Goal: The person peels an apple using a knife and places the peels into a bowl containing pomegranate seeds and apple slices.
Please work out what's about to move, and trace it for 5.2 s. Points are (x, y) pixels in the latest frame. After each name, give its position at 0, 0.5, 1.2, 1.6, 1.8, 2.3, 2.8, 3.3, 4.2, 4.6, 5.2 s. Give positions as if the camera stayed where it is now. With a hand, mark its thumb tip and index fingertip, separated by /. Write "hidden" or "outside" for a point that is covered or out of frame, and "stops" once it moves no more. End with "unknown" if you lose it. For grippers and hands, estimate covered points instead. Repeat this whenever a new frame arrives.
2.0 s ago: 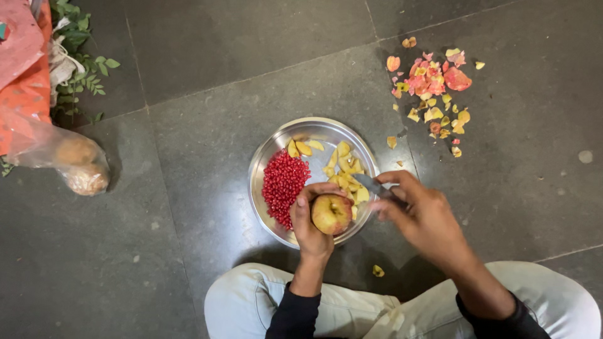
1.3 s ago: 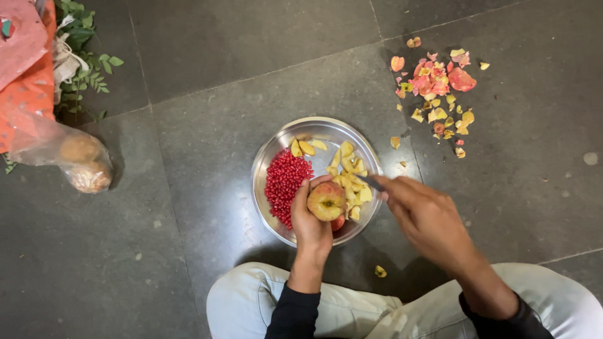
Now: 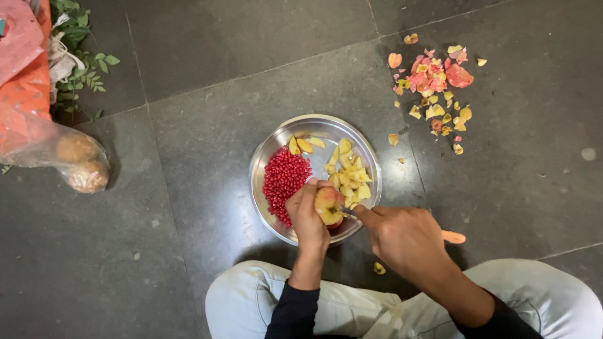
red-yellow apple: (329, 205) (338, 214) (340, 212) (333, 208) (343, 206) (333, 209) (339, 200) (333, 207) (320, 197) (321, 197) (316, 197)
knife with orange handle: (358, 215) (364, 216) (364, 213) (358, 212) (368, 205) (354, 214) (363, 203) (353, 211) (352, 209) (345, 200) (369, 195)
left hand: (311, 180)/(329, 186) (333, 184)/(347, 196) (326, 187)/(341, 192) (312, 189)/(331, 188) (325, 185)/(349, 192) (314, 192)/(328, 193) (318, 181)/(333, 183) (313, 190)/(328, 191) (294, 187)/(310, 185) (295, 185)/(311, 184) (294, 183)/(306, 179)
right hand: (375, 228)/(358, 210) (385, 226)/(365, 210) (369, 218)/(364, 212) (359, 217)/(357, 212) (379, 209)/(368, 203) (356, 217)/(352, 212) (363, 208)/(360, 200) (352, 212)/(350, 204) (340, 215)/(346, 209) (335, 218)/(340, 200) (345, 206)/(352, 179)

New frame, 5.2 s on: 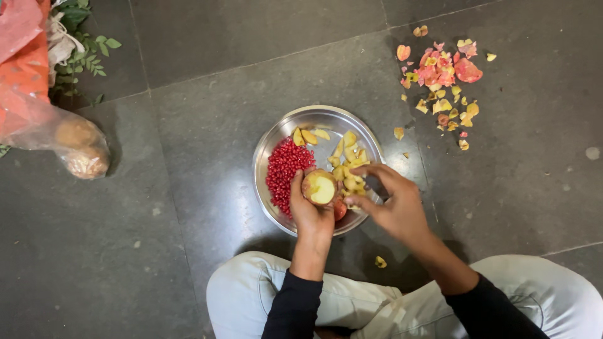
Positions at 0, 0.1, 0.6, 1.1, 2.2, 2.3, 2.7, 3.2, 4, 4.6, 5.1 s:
red-yellow apple: (319, 187) (318, 181) (339, 176) (328, 181) (327, 190) (327, 192) (329, 193) (336, 193) (333, 190) (326, 194) (329, 195)
knife with orange handle: (377, 186) (394, 167) (376, 178) (381, 168) (358, 194) (357, 195) (355, 203) (367, 194) (357, 194) (346, 201) (348, 201)
left hand: (297, 173)/(310, 170) (294, 171)/(302, 167) (318, 169)/(336, 161) (303, 168)/(332, 159) (309, 169)/(329, 172) (311, 168)/(331, 171) (310, 170)/(328, 172) (315, 172)/(338, 175) (315, 171)/(329, 165) (300, 186)/(316, 181) (303, 181)/(324, 182)
right hand: (351, 198)/(360, 170) (364, 185)/(370, 165) (349, 198)/(362, 167) (390, 170)/(378, 162) (376, 210)/(366, 188) (376, 212)/(364, 190) (369, 213)/(356, 196) (380, 206)/(363, 189) (353, 199)/(351, 187) (346, 208)/(341, 211) (343, 211)/(336, 211)

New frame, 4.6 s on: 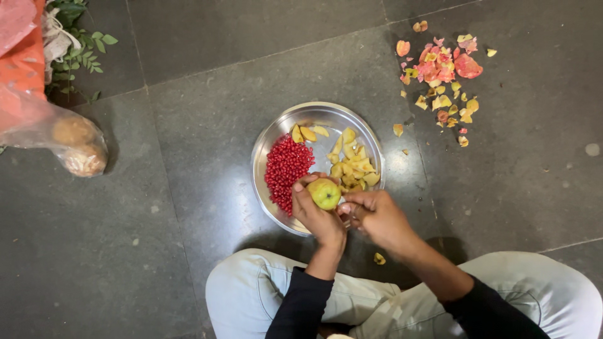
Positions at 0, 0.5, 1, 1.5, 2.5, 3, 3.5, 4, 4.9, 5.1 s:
red-yellow apple: (324, 194) (327, 195) (329, 191) (334, 188) (316, 179) (334, 179) (340, 176) (326, 188) (334, 193) (336, 191)
knife with orange handle: (344, 201) (346, 201) (356, 192) (356, 181) (378, 184) (379, 177) (398, 174) (368, 189) (360, 193) (359, 191)
left hand: (298, 186)/(314, 181) (300, 181)/(322, 182) (310, 170)/(326, 174) (320, 168)/(332, 174) (296, 162)/(310, 162) (320, 175)/(332, 153) (321, 173)/(338, 152) (299, 168)/(327, 160) (317, 172)/(335, 168) (316, 166)/(336, 166)
right hand: (344, 207)/(339, 211) (341, 211)/(333, 210) (354, 199)/(356, 201) (339, 207)/(347, 185) (368, 203)/(374, 182) (369, 190)/(366, 175) (381, 176)/(380, 154) (377, 196)/(368, 182) (342, 221)/(368, 198) (342, 218)/(366, 192)

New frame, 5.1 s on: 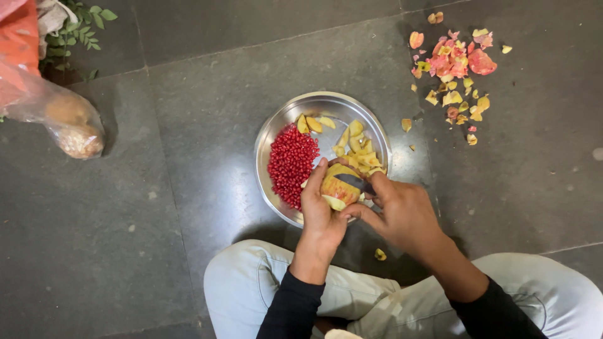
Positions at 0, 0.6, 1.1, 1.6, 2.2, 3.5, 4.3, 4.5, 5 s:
knife with orange handle: (364, 187) (360, 190) (356, 197) (349, 201) (355, 226) (363, 182) (361, 183) (358, 184) (355, 191)
left hand: (321, 160)/(342, 160) (327, 167)/(345, 169) (331, 170)/(345, 174) (326, 167)/(341, 168) (313, 166)/(331, 164) (314, 165)/(339, 169) (313, 168)/(336, 166) (312, 170)/(335, 162) (311, 166)/(329, 166)
right hand: (345, 214)/(371, 189) (341, 217)/(372, 195) (342, 218)/(370, 209) (342, 220)/(364, 207) (344, 232)/(360, 221) (345, 196)/(370, 198) (344, 194)/(359, 198) (346, 193)/(353, 200) (341, 197)/(344, 204)

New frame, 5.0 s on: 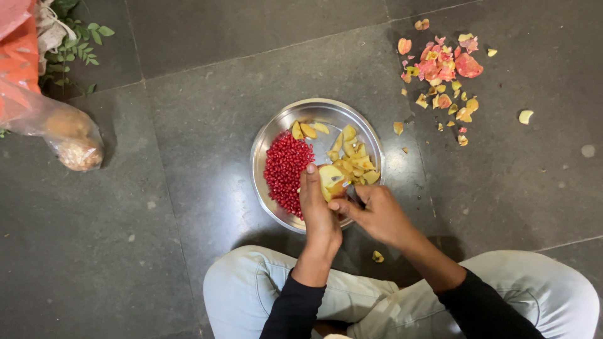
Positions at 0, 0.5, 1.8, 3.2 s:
red-yellow apple: (332, 183) (331, 179) (377, 182) (379, 173)
knife with orange handle: (351, 192) (344, 196) (526, 117) (411, 170)
left hand: (307, 169)/(325, 169) (305, 174)/(329, 169) (356, 163)/(377, 163) (392, 203)/(360, 144)
right hand: (338, 199)/(341, 206) (329, 203)/(346, 213) (486, 116)/(528, 132) (397, 187)/(396, 170)

